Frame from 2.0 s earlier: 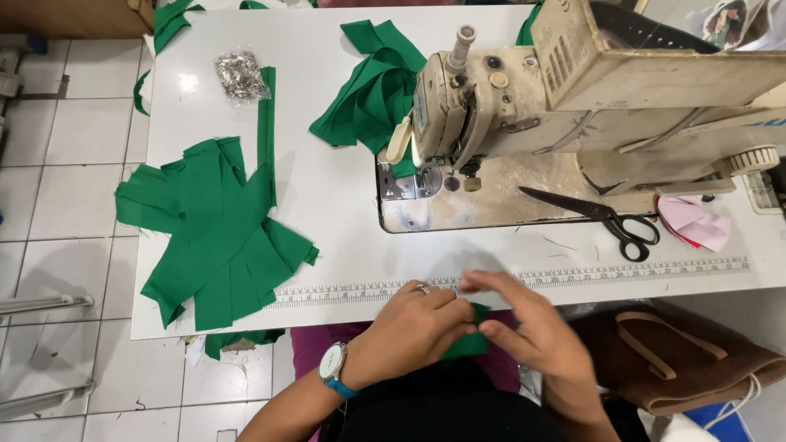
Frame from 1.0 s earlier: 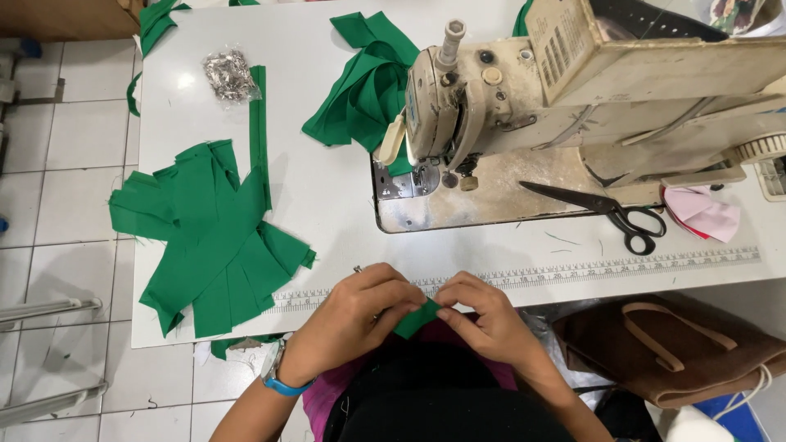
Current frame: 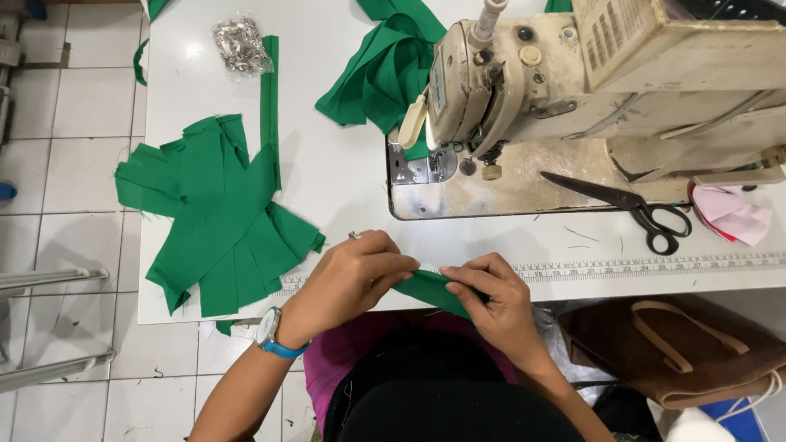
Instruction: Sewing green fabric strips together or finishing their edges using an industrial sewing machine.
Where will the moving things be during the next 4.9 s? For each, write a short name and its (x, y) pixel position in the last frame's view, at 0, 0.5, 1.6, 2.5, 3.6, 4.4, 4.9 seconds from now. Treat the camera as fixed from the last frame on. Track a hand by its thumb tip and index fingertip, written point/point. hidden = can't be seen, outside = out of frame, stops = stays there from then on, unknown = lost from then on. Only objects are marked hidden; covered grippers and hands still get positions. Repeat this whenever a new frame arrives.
green fabric strip: (430, 289) (415, 250) (421, 240) (426, 226) (430, 217) (432, 216) (426, 206)
left hand: (409, 271)/(414, 269) (405, 202)/(408, 201) (427, 196)/(435, 183) (427, 178)/(434, 163) (446, 213)/(436, 205) (441, 191)/(434, 173) (439, 263)/(443, 260)
right hand: (449, 281)/(443, 268) (429, 259)/(430, 233) (465, 195)/(433, 184) (471, 160)/(466, 171) (451, 196)/(440, 205) (444, 189)/(451, 198) (449, 201)/(433, 178)

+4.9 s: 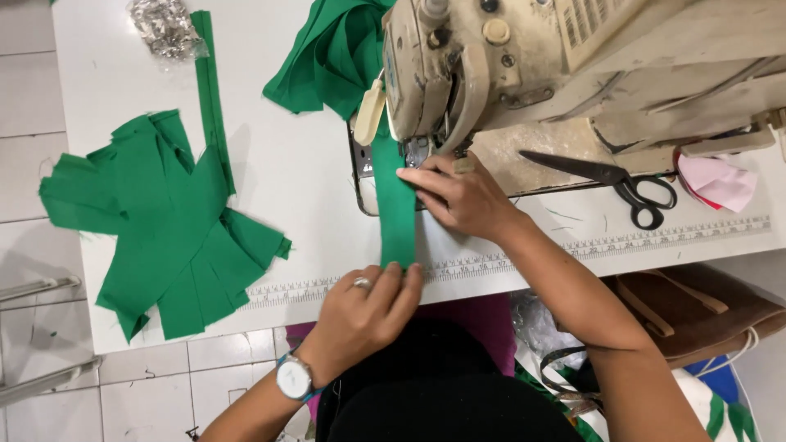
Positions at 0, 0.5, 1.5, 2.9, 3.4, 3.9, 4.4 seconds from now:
green fabric strip: (395, 206) (379, 215) (394, 189) (389, 152) (390, 146) stops
left hand: (412, 273)/(416, 269) (369, 278)/(372, 280) (418, 254)/(423, 236) (402, 194)/(414, 176) (405, 201)/(407, 197) (395, 211)/(403, 195) (388, 204)/(399, 179)
right hand: (422, 194)/(402, 171) (375, 275)/(372, 279) (417, 298)/(421, 299) (413, 224)/(416, 226) (409, 203)/(413, 207) (416, 211)/(412, 202) (417, 199)/(404, 177)

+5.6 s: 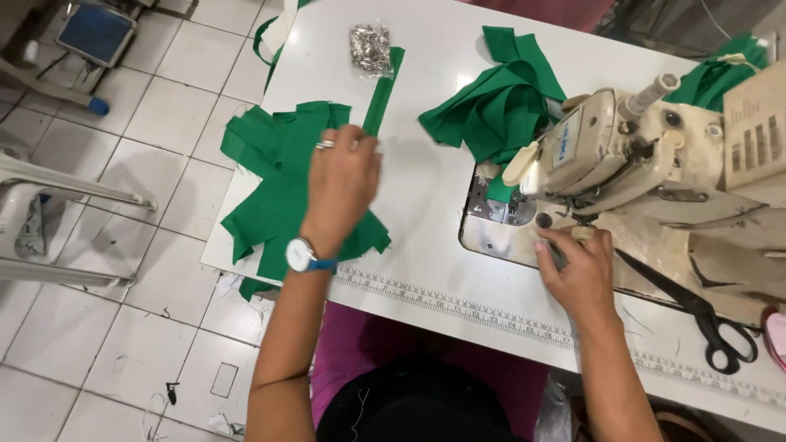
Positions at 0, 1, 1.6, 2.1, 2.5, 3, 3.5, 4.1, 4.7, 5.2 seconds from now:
green fabric strip: (292, 194) (481, 303) (502, 358) (493, 358) (490, 355) (514, 327) (499, 330) (482, 287) (484, 289) (494, 273)
left hand: (375, 160)/(374, 148) (519, 380)/(524, 330) (497, 372)/(492, 369) (491, 359)/(500, 355) (486, 324)/(513, 330) (508, 306)/(525, 293) (497, 303)/(509, 300) (495, 244)/(510, 229) (506, 248)/(508, 237) (515, 232)/(521, 214)
right hand: (540, 244)/(540, 232) (515, 318)/(500, 303) (545, 394)/(558, 316) (497, 365)/(494, 343) (517, 346)/(500, 340) (529, 325)/(542, 308) (519, 324)/(519, 314) (498, 277)/(512, 250) (533, 250)/(511, 234) (549, 229)/(526, 212)

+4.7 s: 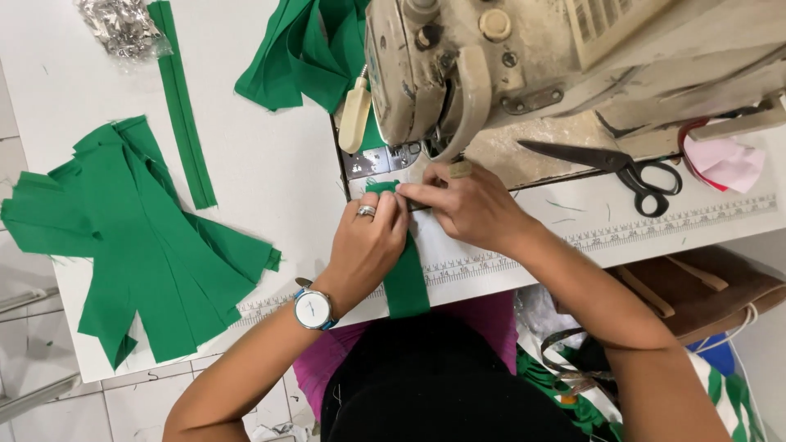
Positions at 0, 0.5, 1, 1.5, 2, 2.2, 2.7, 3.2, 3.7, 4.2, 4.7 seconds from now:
green fabric strip: (403, 255) (402, 237) (401, 234) (394, 221) (392, 218) (391, 207) (390, 207) (380, 196) (377, 201) (379, 202) (378, 210)
left hand: (402, 207)/(400, 194) (404, 186)/(400, 163) (401, 188)/(400, 158) (416, 259)/(399, 256) (421, 248)/(404, 245) (425, 247)/(415, 210) (415, 215)/(403, 170) (397, 256)/(385, 252) (346, 264)/(352, 259) (364, 273)/(378, 271) (371, 262)/(377, 262)
right hand: (432, 195)/(401, 188) (436, 168)/(403, 159) (449, 172)/(415, 160) (436, 184)/(410, 176) (413, 232)/(407, 230) (410, 243)/(425, 237) (403, 203)/(407, 202) (400, 194)/(392, 187) (413, 211)/(397, 196) (374, 261)/(371, 254) (394, 258)/(382, 263)

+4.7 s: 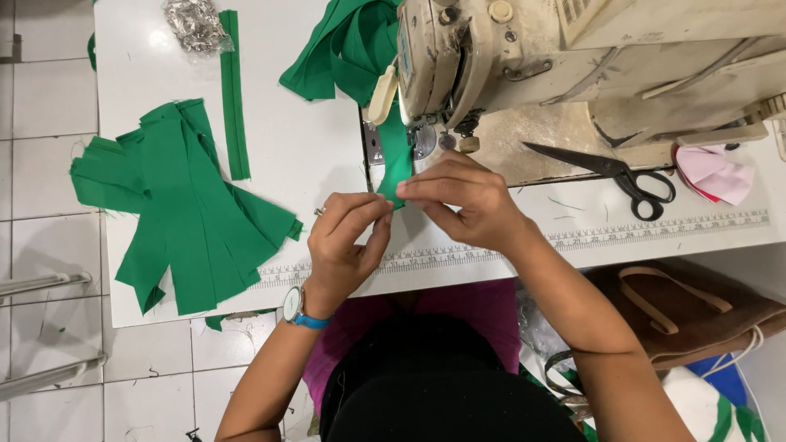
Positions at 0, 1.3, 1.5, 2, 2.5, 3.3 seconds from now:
green fabric strip: (397, 157) (404, 176) (405, 171) (403, 161) (402, 152) (397, 136)
left hand: (387, 209)/(392, 204) (425, 260)/(429, 230) (432, 260)/(431, 215) (431, 259)/(429, 216) (427, 237)/(429, 195) (418, 205)/(418, 170)
right hand: (408, 196)/(397, 198) (424, 250)/(426, 254) (424, 251)/(423, 252) (426, 243)/(427, 246) (429, 233)/(428, 225) (425, 196)/(423, 188)

